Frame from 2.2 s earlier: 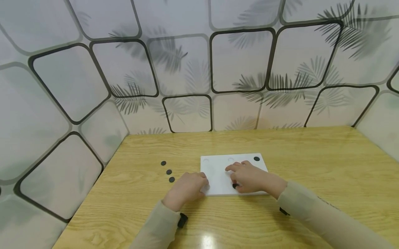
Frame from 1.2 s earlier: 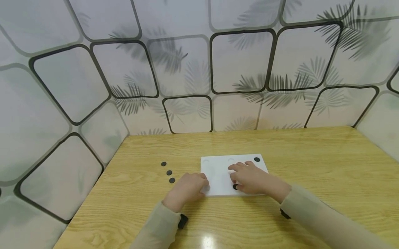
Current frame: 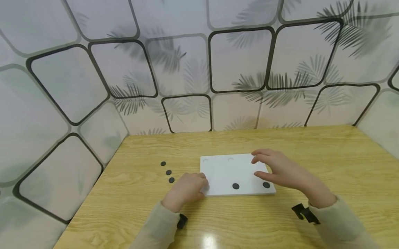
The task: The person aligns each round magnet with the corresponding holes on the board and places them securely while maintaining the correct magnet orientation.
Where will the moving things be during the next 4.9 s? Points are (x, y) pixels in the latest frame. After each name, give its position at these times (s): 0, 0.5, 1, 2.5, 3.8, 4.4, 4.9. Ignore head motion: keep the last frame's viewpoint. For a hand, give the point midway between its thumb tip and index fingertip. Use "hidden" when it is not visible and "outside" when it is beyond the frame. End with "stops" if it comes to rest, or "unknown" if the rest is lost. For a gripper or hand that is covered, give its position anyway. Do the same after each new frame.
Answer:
left hand: (205, 193) (205, 192) (205, 192) (197, 184) (175, 180) (172, 182) (172, 183)
right hand: (254, 170) (259, 169) (260, 176) unknown

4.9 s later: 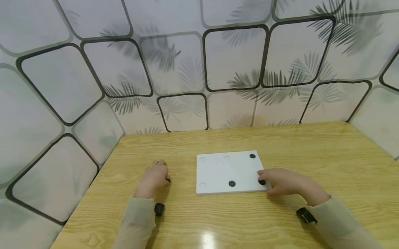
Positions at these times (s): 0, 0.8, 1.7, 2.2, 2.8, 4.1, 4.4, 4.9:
round black magnet: (168, 180) (172, 179) (200, 167) (216, 161) (227, 156) stops
left hand: (168, 182) (171, 182) (197, 171) (212, 164) (224, 160) (227, 158) stops

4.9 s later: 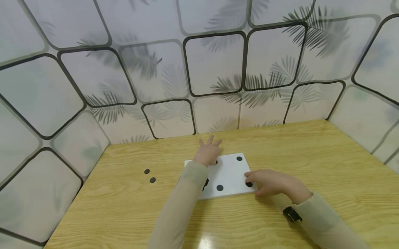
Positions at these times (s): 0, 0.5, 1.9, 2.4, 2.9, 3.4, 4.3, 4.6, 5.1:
round black magnet: (153, 180) (153, 180) (153, 180) (153, 180) (154, 179) (153, 180) (159, 175) (166, 171) (180, 166)
left hand: (213, 161) (212, 165) (153, 180) (152, 182) (151, 183) (151, 184) (157, 179) (165, 175) (178, 169)

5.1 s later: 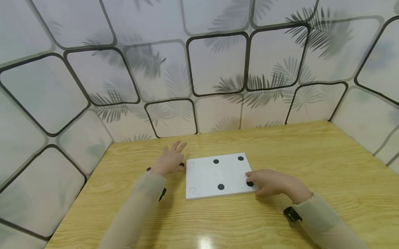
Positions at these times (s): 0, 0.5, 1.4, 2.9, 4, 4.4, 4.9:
round black magnet: (182, 165) (189, 163) stops
left hand: (180, 167) (187, 165) (190, 166) (168, 169) (150, 172) stops

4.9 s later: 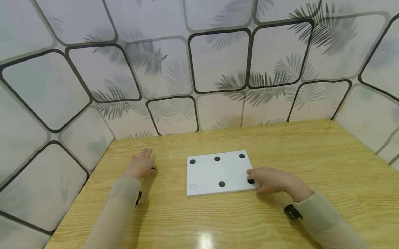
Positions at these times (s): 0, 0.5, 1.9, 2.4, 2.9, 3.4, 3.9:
round black magnet: (153, 168) (171, 170) (192, 184) stops
left hand: (153, 170) (169, 173) (190, 186) (189, 187) (189, 189) stops

